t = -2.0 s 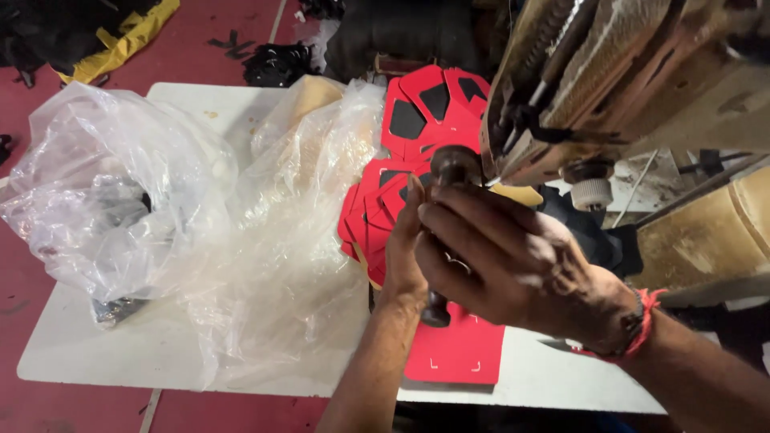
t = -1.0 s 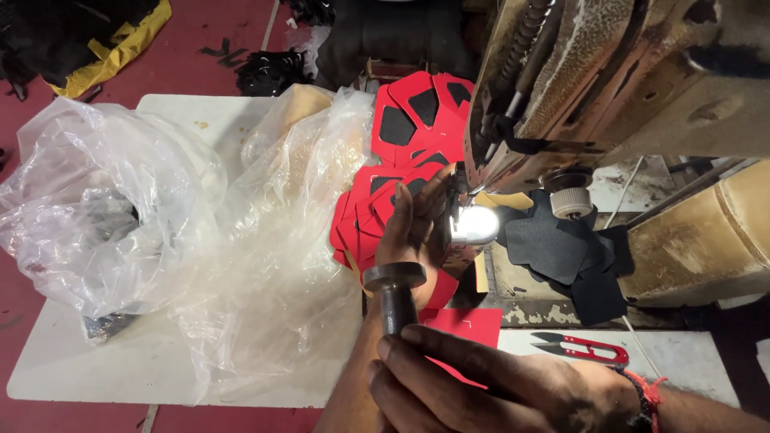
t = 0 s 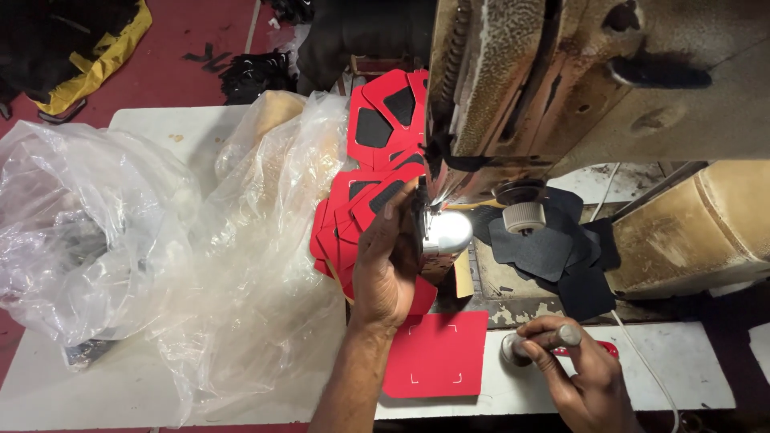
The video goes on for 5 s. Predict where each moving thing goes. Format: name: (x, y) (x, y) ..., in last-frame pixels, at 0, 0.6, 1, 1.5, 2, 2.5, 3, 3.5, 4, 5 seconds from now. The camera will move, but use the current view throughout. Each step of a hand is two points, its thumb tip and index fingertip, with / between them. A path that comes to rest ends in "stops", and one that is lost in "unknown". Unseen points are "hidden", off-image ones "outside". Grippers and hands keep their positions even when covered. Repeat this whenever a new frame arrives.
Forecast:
metal hammer tool with round head: (541, 343) (600, 369) (524, 395) (556, 278) (393, 97) (375, 111) (410, 76) (405, 82) (423, 112) outside
left hand: (389, 213)/(416, 186) (402, 218)/(411, 186) (405, 216)/(413, 183) (408, 218)/(418, 185) (407, 215)/(414, 184) (403, 210)/(411, 182) (407, 212)/(415, 184) (408, 210)/(416, 182) (412, 215)/(417, 186) (404, 220)/(415, 194)
right hand: (526, 351)/(529, 335) (600, 359)/(590, 333) (529, 388)/(507, 381) (552, 277)/(536, 269) (405, 99)/(397, 112) (402, 30)/(398, 41) (447, 82)/(437, 75) (478, 132)/(468, 113) (489, 145)/(477, 103) outside

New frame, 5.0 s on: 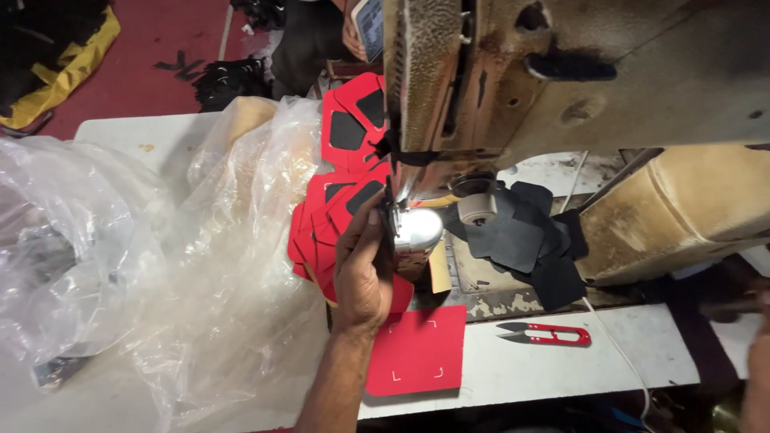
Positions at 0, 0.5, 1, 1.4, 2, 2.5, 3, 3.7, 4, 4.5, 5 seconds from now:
red fabric panel with corner marks: (415, 350) (415, 350) (407, 350) (414, 357) (424, 371) (405, 353) (407, 354) (415, 356) (421, 360) (421, 356) (424, 347)
black square patch: (507, 242) (507, 242) (507, 242) (507, 242) (507, 242) (507, 242) (531, 227) (464, 334) (430, 367) (422, 362) (425, 349)
left hand: (373, 221)/(384, 195) (377, 218)/(386, 195) (372, 336)/(355, 318) (394, 358)/(356, 339) (388, 358)/(366, 329) (379, 367)/(385, 348) (382, 365)/(388, 346) (400, 362)/(393, 343) (405, 370)/(395, 339) (407, 366)/(387, 336) (403, 355)/(384, 329)

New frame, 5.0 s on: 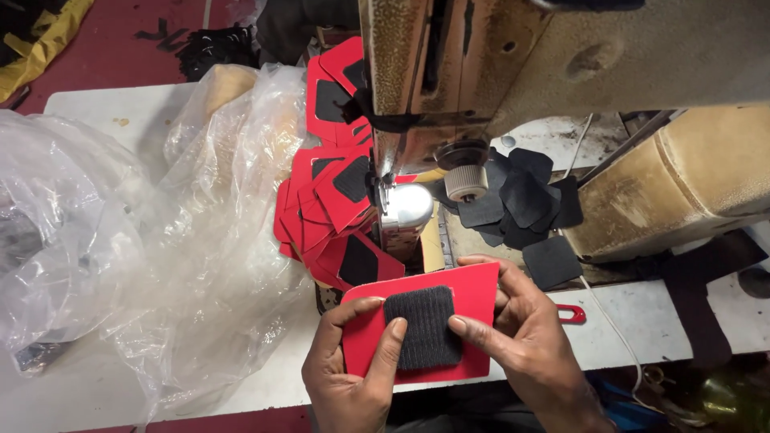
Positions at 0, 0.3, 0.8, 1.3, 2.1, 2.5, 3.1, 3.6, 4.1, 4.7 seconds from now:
red fabric panel with corner marks: (421, 325) (422, 324) (422, 318) (368, 254) (361, 231) (351, 233) (349, 224) (349, 207) (343, 219) (347, 218)
black square patch: (422, 327) (424, 328) (423, 319) (360, 253) (349, 225) (342, 225) (339, 220) (339, 205) (327, 219) (334, 218)
left hand: (399, 333)/(379, 307) (402, 332)/(384, 306) (408, 331)/(401, 308) (356, 246)/(354, 225) (350, 216)/(364, 196) (346, 218)/(367, 198) (346, 207)/(363, 188) (345, 192)/(357, 171) (323, 217)/(341, 198) (327, 241)/(339, 196)
right hand: (455, 332)/(459, 263) (458, 332)/(460, 270) (456, 319)/(462, 261) (421, 262)/(407, 276) (400, 250)/(375, 242) (385, 256)/(366, 257) (383, 250)/(364, 251) (385, 241)/(372, 259) (408, 233)/(399, 253) (396, 261)/(396, 230)

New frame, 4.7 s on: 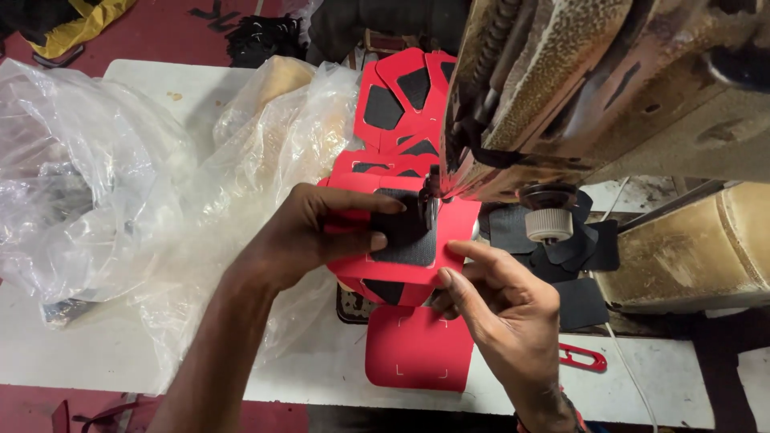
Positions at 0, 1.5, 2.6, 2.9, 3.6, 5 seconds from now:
red fabric panel with corner marks: (402, 229) (397, 226) (398, 230) (399, 215) (385, 212) (406, 230)
black square patch: (403, 227) (397, 224) (398, 230) (400, 215) (385, 212) (405, 229)
left hand: (377, 247)/(396, 205) (375, 221)/(333, 163) (406, 265)/(401, 226) (408, 249)/(402, 211) (429, 267)/(404, 217) (486, 314)/(427, 259)
right hand: (446, 280)/(450, 248) (428, 284)/(437, 257) (447, 280)/(449, 258) (450, 266)/(447, 244) (473, 237)/(465, 222) unknown

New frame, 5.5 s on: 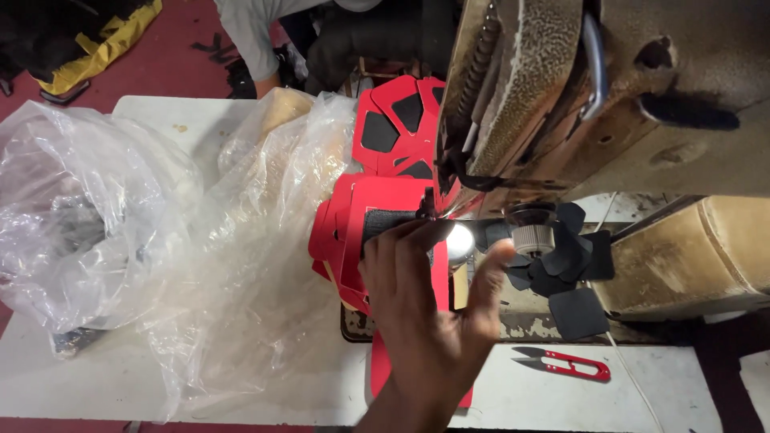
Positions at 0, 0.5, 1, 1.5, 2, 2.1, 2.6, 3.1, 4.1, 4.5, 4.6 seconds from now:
left hand: (517, 253)/(454, 225) (492, 392)/(509, 398) (411, 273)/(415, 258) (439, 357)/(442, 352) (440, 390)/(423, 327) (431, 395)/(421, 319) (423, 407)/(418, 325) (419, 408)/(434, 329) (462, 370)/(467, 353) (463, 374)/(472, 363) (464, 382)/(474, 368)

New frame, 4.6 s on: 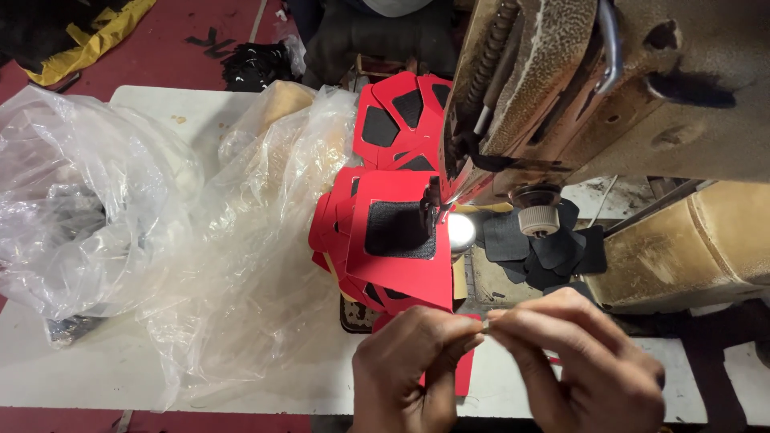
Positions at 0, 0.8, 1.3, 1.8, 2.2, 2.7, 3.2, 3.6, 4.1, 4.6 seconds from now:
left hand: (474, 345)/(486, 330) (468, 341)/(476, 322) (397, 190)/(395, 177) (437, 206)/(457, 184) (427, 206)/(451, 184) (414, 206)/(437, 192) (422, 207)/(440, 193) (410, 220)/(443, 194) (408, 227)/(446, 188) (416, 215)/(447, 186)
right hand: (496, 338)/(499, 323) (487, 331)/(484, 339) (501, 315)/(485, 307) (501, 327)/(487, 317) (500, 332)/(486, 323) (502, 333)/(490, 330) (493, 337)/(480, 333) (491, 297)/(479, 288) (466, 214)/(469, 216) (459, 212)/(467, 206)

